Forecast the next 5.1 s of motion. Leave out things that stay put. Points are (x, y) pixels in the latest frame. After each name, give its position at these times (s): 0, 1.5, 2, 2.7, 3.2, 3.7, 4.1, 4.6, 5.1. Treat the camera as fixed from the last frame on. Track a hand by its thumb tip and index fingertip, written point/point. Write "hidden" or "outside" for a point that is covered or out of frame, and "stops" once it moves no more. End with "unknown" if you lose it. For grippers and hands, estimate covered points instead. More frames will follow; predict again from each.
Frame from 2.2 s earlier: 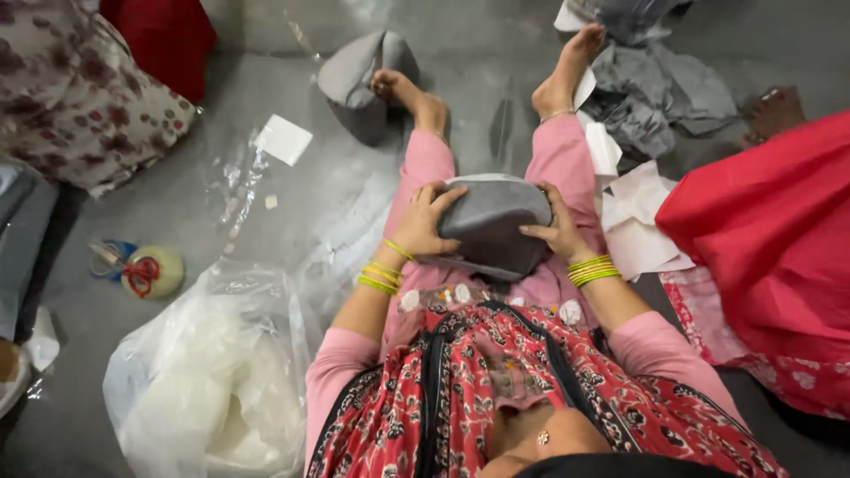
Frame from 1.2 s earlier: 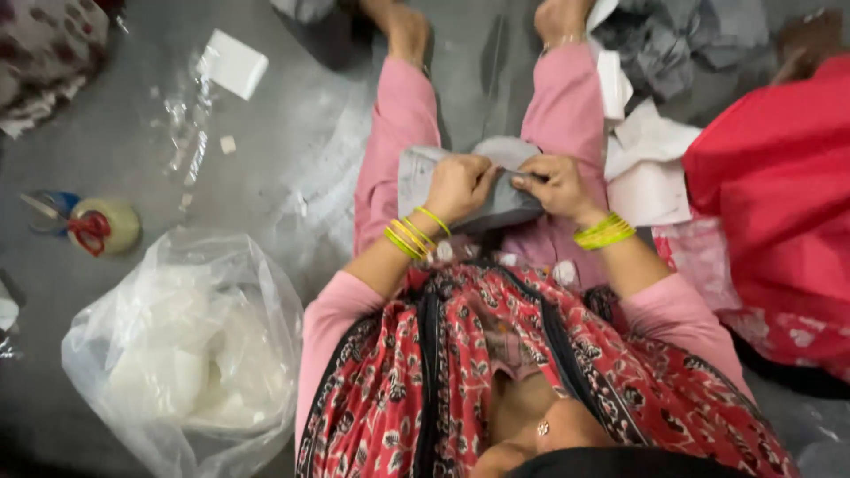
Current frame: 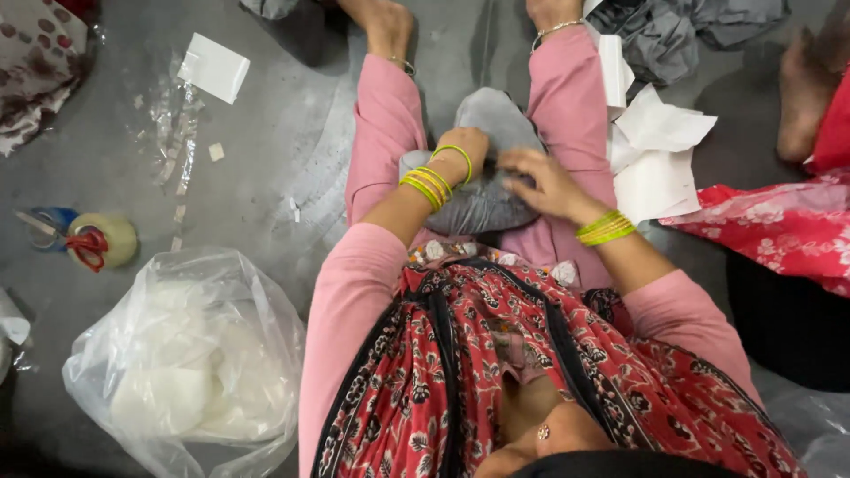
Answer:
grey fabric-covered foam pillow: (481, 170) (466, 242) (467, 244) (474, 243) (469, 238) (473, 168) (490, 159) (469, 149) (468, 178)
left hand: (477, 155)/(475, 149) (456, 235)/(456, 197) (450, 214)/(446, 213) (451, 218)/(451, 209) (445, 224)/(448, 218) (412, 169)/(426, 148) (447, 147)/(432, 128) (440, 212)/(429, 188) (470, 233)/(433, 173)
right hand: (503, 188)/(500, 169) (478, 239)/(477, 214) (475, 210)/(476, 203) (477, 248)/(477, 203) (495, 263)/(483, 192) (505, 157)/(512, 114) (544, 97)/(542, 92) (501, 144)/(522, 99) (499, 158)/(498, 137)

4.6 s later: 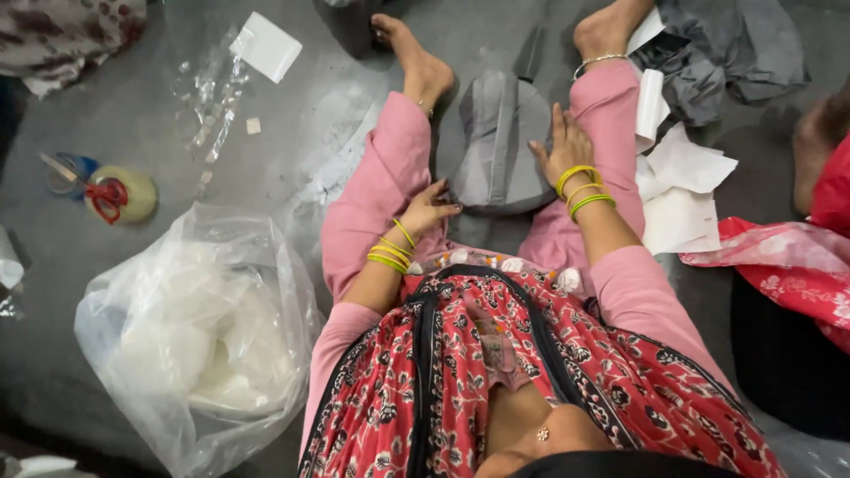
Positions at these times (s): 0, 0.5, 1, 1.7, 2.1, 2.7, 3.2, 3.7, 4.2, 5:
grey fabric-covered foam pillow: (497, 146) (494, 175) (489, 183) (482, 222) (482, 225) (490, 178) (491, 191) (489, 177) (487, 157) (490, 174)
left hand: (458, 205)/(449, 180) (492, 228)/(463, 163) (508, 226)/(484, 172) (508, 225)/(500, 195) (486, 203)/(484, 202) (444, 143)/(444, 155) (481, 187)/(456, 129) (449, 154)/(443, 140) (447, 211)/(415, 160) (431, 215)/(441, 181)
right hand: (530, 145)/(559, 103) (524, 159)/(526, 138) (530, 158)/(527, 166) (522, 201)/(522, 197) (518, 199)/(507, 203) (506, 213)/(528, 144) (515, 164)/(524, 135) (539, 163)/(533, 145) (540, 155)/(543, 141) (530, 201)/(558, 137)

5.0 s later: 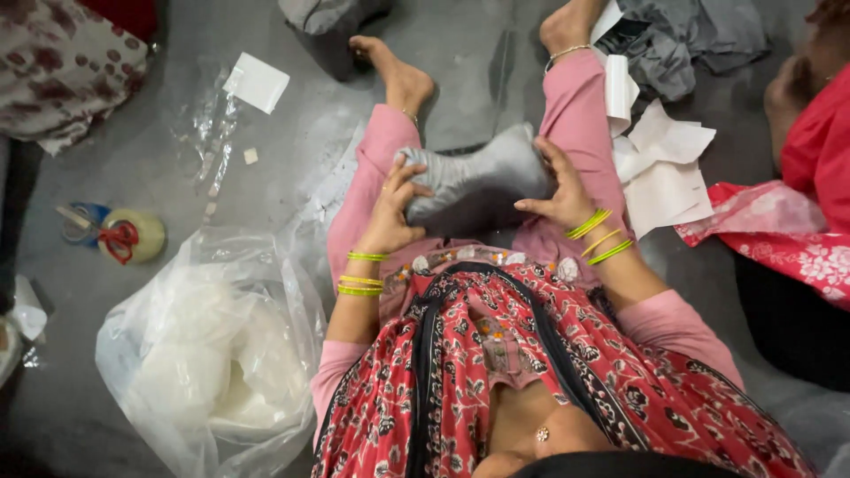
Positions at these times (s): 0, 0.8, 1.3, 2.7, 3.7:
grey fabric-covered foam pillow: (475, 183) (456, 232) (465, 230) (472, 217) (486, 199)
left hand: (421, 230)/(427, 195) (494, 253)/(478, 198) (494, 236)/(494, 231) (413, 199)/(398, 180) (439, 198)/(439, 197)
right hand: (518, 206)/(539, 140) (508, 214)/(507, 202) (504, 228)/(506, 230) (523, 257)/(521, 194) (536, 240)/(526, 199)

